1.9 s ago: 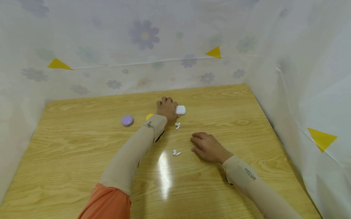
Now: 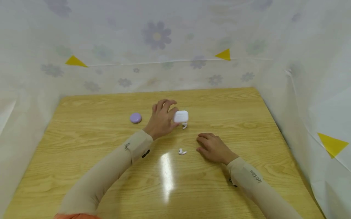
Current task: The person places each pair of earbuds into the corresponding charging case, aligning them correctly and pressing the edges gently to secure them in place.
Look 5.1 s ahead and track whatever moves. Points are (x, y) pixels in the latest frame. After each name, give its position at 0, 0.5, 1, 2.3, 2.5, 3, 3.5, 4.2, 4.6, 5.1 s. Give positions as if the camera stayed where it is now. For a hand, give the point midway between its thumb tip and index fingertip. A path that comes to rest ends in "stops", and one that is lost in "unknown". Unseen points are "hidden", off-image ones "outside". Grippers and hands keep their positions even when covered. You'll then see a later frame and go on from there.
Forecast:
white earbud charging case: (181, 116) (179, 122) (177, 129) (179, 128) stops
left hand: (180, 118) (177, 124) (176, 130) (180, 127) (179, 127) (175, 129) stops
right hand: (198, 144) (198, 144) (197, 143) (184, 128) (184, 127) (184, 125) stops

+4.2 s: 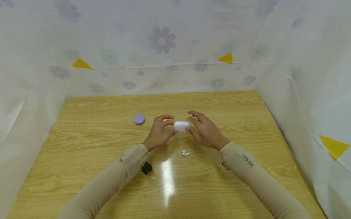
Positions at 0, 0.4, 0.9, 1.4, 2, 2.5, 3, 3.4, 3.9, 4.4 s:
right hand: (189, 125) (188, 127) (188, 125) (188, 123) (190, 118) (192, 137) (184, 152) stops

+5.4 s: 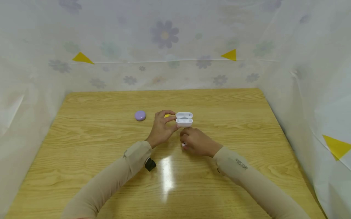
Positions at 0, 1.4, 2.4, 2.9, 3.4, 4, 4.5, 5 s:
white earbud: (184, 144) (181, 117) (179, 120) stops
white earbud: (189, 126) (189, 126) (189, 126) (189, 126) hidden hidden (192, 119) (197, 113)
right hand: (184, 145) (182, 118) (181, 121) (196, 107) (192, 124) (190, 122) (194, 120) (199, 115)

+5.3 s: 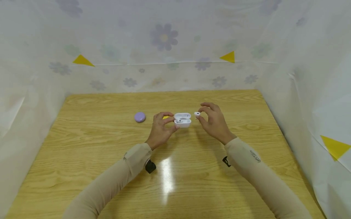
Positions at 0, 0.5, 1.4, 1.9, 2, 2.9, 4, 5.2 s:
white earbud: (197, 114) (192, 116) (188, 121) (188, 122) (188, 122) (188, 119) hidden hidden
right hand: (199, 115) (193, 118) (190, 121) (190, 123) (190, 122) (188, 120) (188, 121) (189, 119)

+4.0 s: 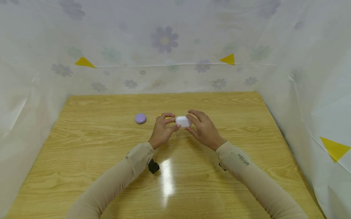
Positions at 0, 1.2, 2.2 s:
left hand: (181, 123) (181, 124) (181, 131)

